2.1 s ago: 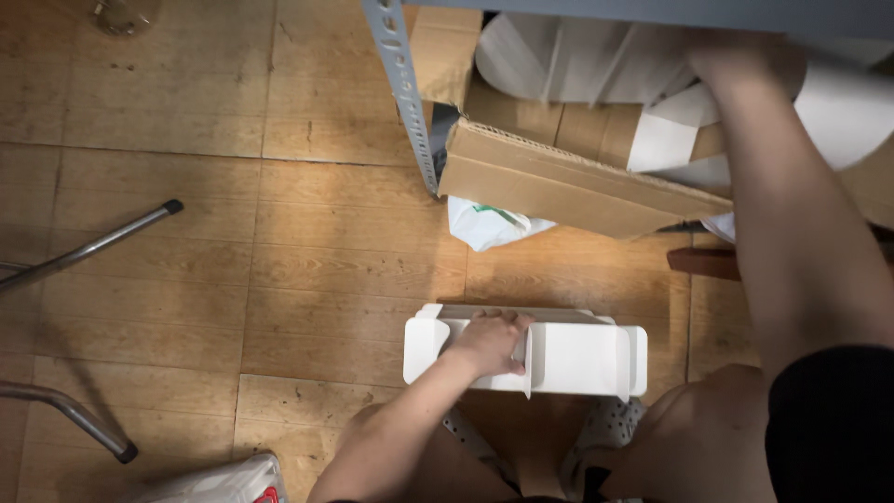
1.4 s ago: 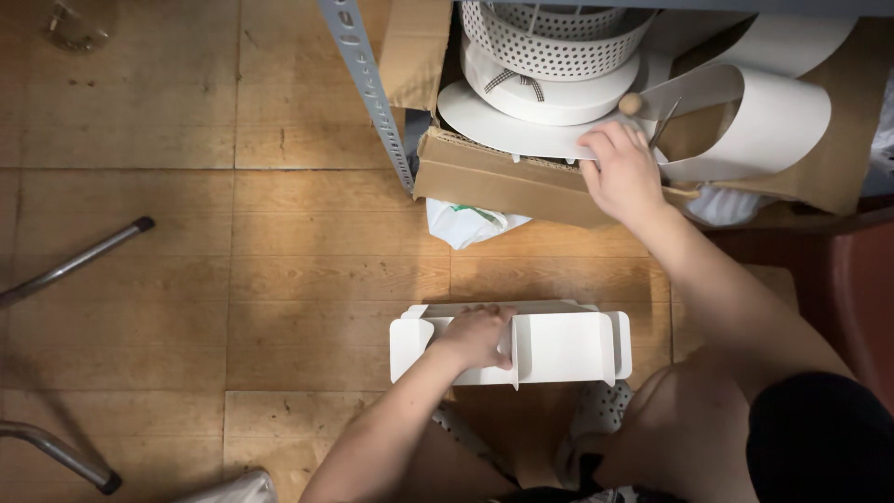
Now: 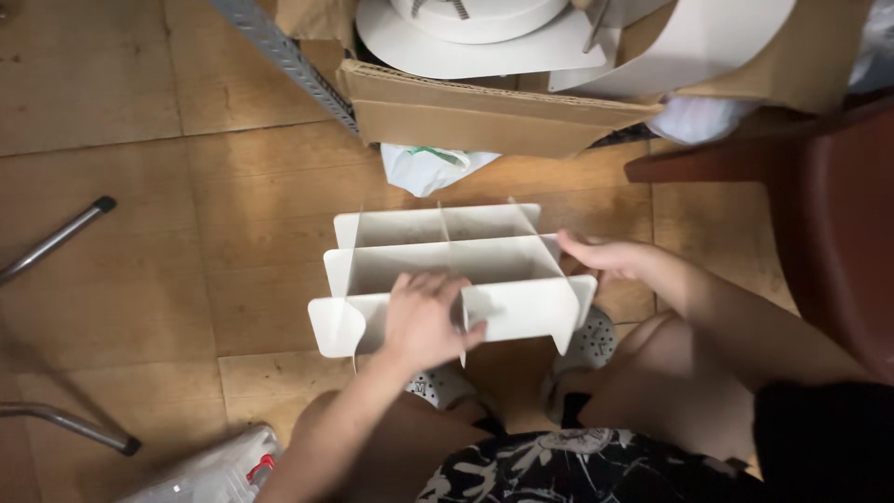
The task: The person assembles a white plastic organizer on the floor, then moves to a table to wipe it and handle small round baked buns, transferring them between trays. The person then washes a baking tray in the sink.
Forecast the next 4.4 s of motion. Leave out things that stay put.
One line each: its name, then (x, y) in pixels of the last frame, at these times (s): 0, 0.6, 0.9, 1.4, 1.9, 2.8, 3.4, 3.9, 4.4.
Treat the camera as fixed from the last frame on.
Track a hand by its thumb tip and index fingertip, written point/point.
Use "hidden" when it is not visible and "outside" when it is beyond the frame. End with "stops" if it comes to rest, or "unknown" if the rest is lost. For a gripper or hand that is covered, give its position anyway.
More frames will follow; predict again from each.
white plastic grid organizer: (450, 284) (447, 290) (451, 291) (436, 299) (430, 316) (427, 308) (429, 305) (431, 304) (424, 315)
left hand: (479, 323)/(465, 286) (458, 398)/(447, 356) (467, 411)/(449, 356) (460, 410)/(437, 356) (462, 419)/(443, 369) (480, 424)/(438, 379) (484, 429)/(455, 368) (484, 425)/(449, 372) (416, 397)/(417, 357)
right hand: (551, 249)/(555, 255) (554, 301)/(535, 294) (572, 319)/(547, 307) (558, 306)/(540, 297) (501, 293)/(514, 270) (514, 274)/(522, 265) (519, 265)/(524, 264) (519, 267)/(521, 261) (508, 281)/(521, 276)

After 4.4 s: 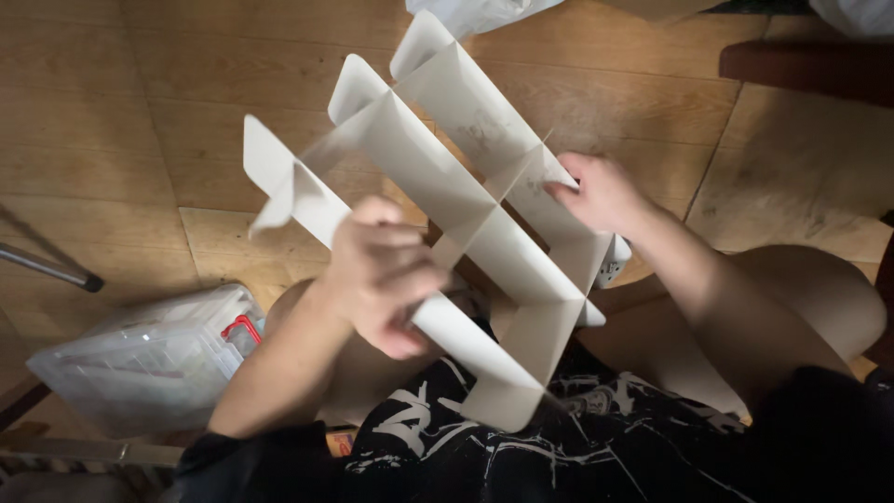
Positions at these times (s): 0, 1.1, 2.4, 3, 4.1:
white plastic grid organizer: (440, 221) (433, 247) outside outside outside
left hand: (433, 335)/(435, 282) (346, 205)/(327, 197) outside outside outside
right hand: (539, 191)/(554, 186) (533, 214)/(541, 217) outside outside outside

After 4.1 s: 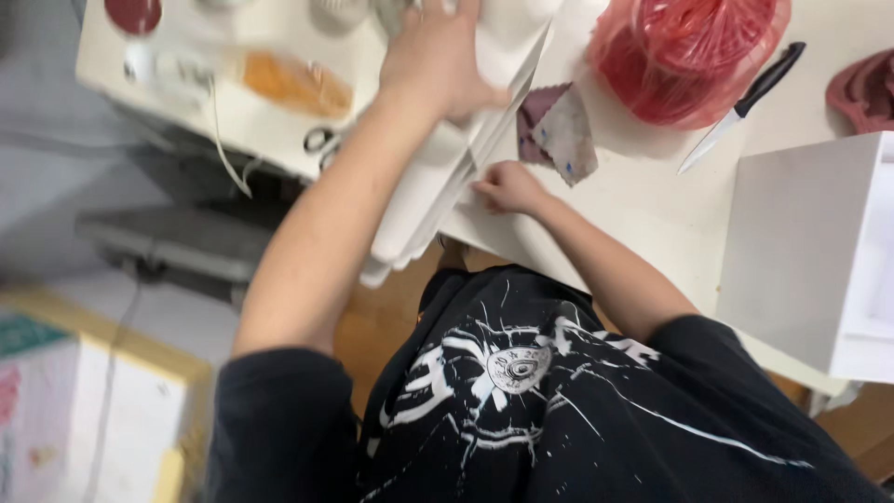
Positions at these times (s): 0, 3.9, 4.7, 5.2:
white plastic grid organizer: (461, 119) (406, 57) (445, 33) (434, 41)
small purple-grey cloth: (556, 130) (521, 75) (515, 36) (488, 93)
left hand: (501, 102)/outside outside (478, 11)/outside (459, 17)/outside
right hand: (485, 172)/(499, 188) (515, 117)/(514, 83) (448, 96)/(454, 67) (472, 127)/(469, 116)

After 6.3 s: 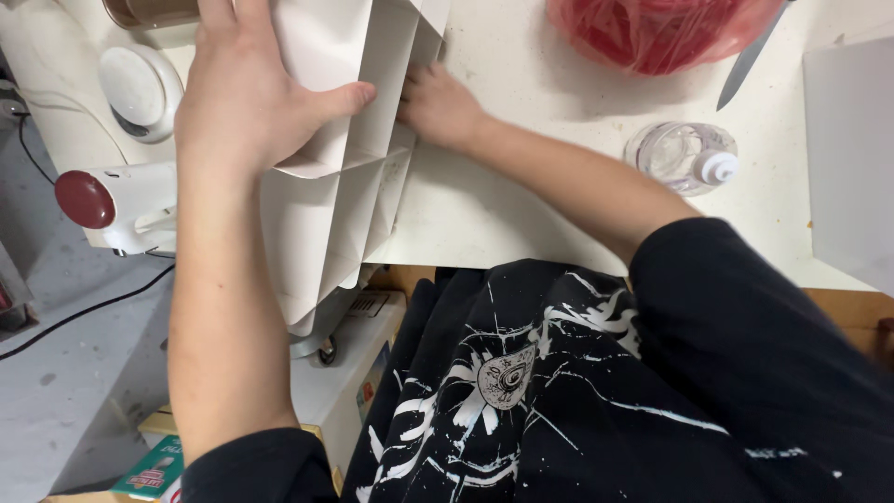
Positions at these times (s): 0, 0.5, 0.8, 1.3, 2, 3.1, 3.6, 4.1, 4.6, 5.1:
white plastic grid organizer: (342, 147) (343, 152) (345, 153) (346, 149) (348, 147) (330, 144) (332, 154) (326, 129) (334, 126) (340, 120)
small purple-grey cloth: (423, 67) (427, 55) (429, 47) (428, 50) hidden (427, 47) (419, 87) (425, 33) (433, 33) (437, 47)
left hand: (360, 100)/outside (361, 99)/(287, 2) (363, 98)/(293, 13) (368, 94)/(296, 6) (369, 96)/(295, 13) (347, 92)/outside (346, 107)/outside (349, 84)/outside (346, 82)/outside (355, 79)/outside
right hand: (412, 112)/(402, 100) (426, 110)/(410, 104) (420, 104)/(406, 97) (418, 103)/(408, 92) (395, 100)/(390, 75) (394, 100)/(386, 77) (391, 151)/(367, 126) (391, 86)/(377, 56) (382, 89)/(376, 67) (388, 114)/(371, 88)

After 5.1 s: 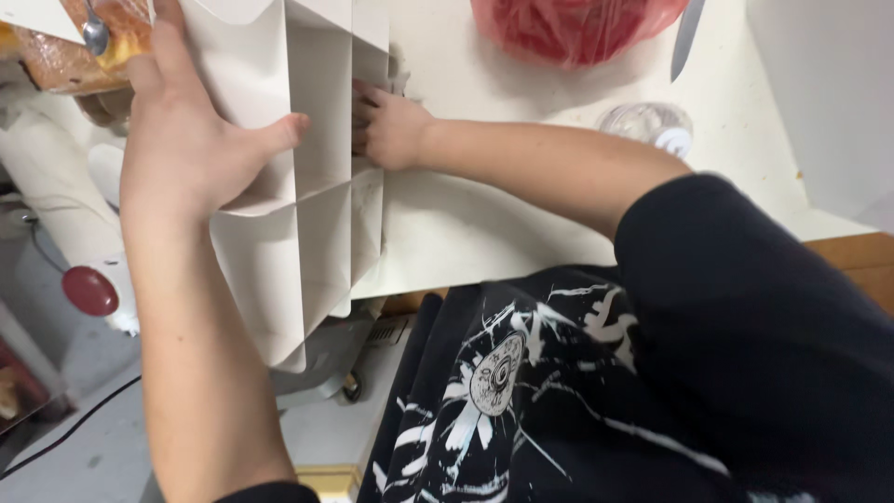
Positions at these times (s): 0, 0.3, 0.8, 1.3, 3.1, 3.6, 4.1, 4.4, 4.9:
white plastic grid organizer: (293, 179) (302, 182) (291, 179) (298, 172) hidden hidden (364, 181) (371, 183) (375, 165)
small purple-grey cloth: (391, 81) (398, 82) (385, 78) (390, 83) (436, 171) (436, 179) (445, 182) (471, 230) (522, 209)
right hand: (356, 154)/(337, 134) (360, 145)/(341, 127) (357, 134)/(344, 112) (377, 147)/(366, 132) (410, 228)/(408, 189) (411, 234)/(402, 207) (426, 243)/(415, 211) (480, 234)/(465, 231) (509, 191)/(506, 192)

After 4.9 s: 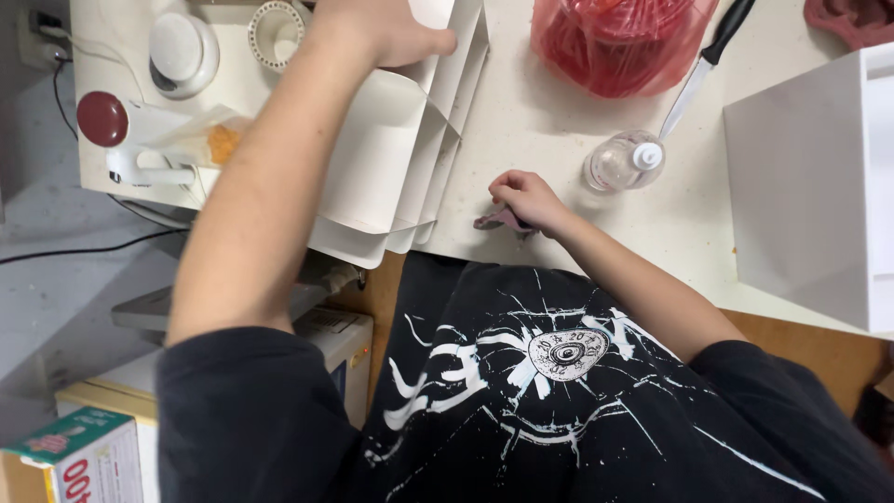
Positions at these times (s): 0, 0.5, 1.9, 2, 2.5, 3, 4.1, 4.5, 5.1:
white plastic grid organizer: (402, 112) (382, 103) (375, 108) (375, 107) (373, 112) (366, 117) stops
small purple-grey cloth: (503, 221) (515, 232) (586, 231) (586, 232) (580, 236) (573, 240) (576, 239) (582, 239) (581, 233)
left hand: (448, 47)/(405, 36) (459, 70)/(431, 32) (420, 158)/(404, 135) (422, 160)/(404, 138) (420, 163)/(405, 147) (410, 164)/(400, 137) (415, 172)/(400, 140) (423, 163)/(407, 143) (415, 162)/(415, 144)
right hand: (498, 200)/(495, 203) (508, 195)/(503, 196) (581, 192)/(573, 195) stops

